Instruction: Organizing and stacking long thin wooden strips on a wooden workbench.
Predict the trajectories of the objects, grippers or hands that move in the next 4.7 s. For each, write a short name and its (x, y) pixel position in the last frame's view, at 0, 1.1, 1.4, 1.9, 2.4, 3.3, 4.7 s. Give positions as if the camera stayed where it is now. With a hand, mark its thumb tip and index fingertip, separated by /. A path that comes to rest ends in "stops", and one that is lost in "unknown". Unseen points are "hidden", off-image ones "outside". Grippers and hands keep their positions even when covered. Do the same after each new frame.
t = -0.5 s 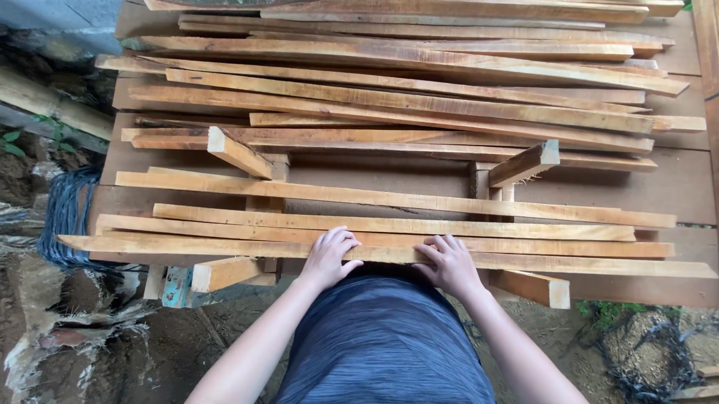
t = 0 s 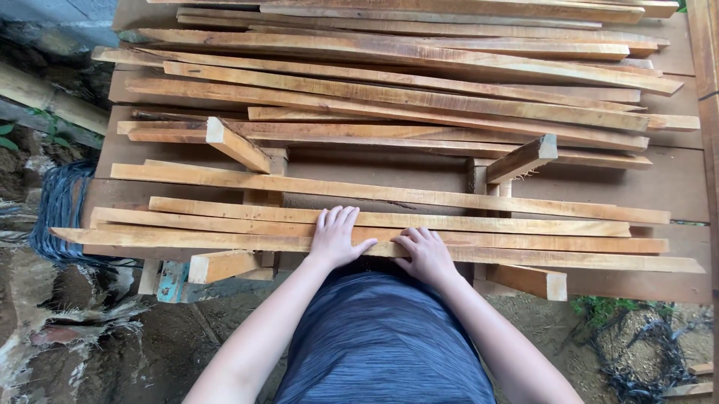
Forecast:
long square-ended wooden strip: (391, 194) (391, 194) (391, 194) (391, 194) (391, 194) (391, 194) (379, 225)
left hand: (373, 242)/(357, 210) (373, 222)/(356, 217) (373, 222)/(355, 217) (372, 224)/(353, 217) (371, 227)/(352, 218) (371, 228)/(353, 214) (355, 246)/(349, 219)
right hand: (397, 261)/(397, 241) (390, 257)/(392, 235) (393, 262)/(390, 241) (388, 261)/(395, 243) (382, 263)/(381, 241) (376, 256)/(379, 238) (396, 239)/(400, 220)

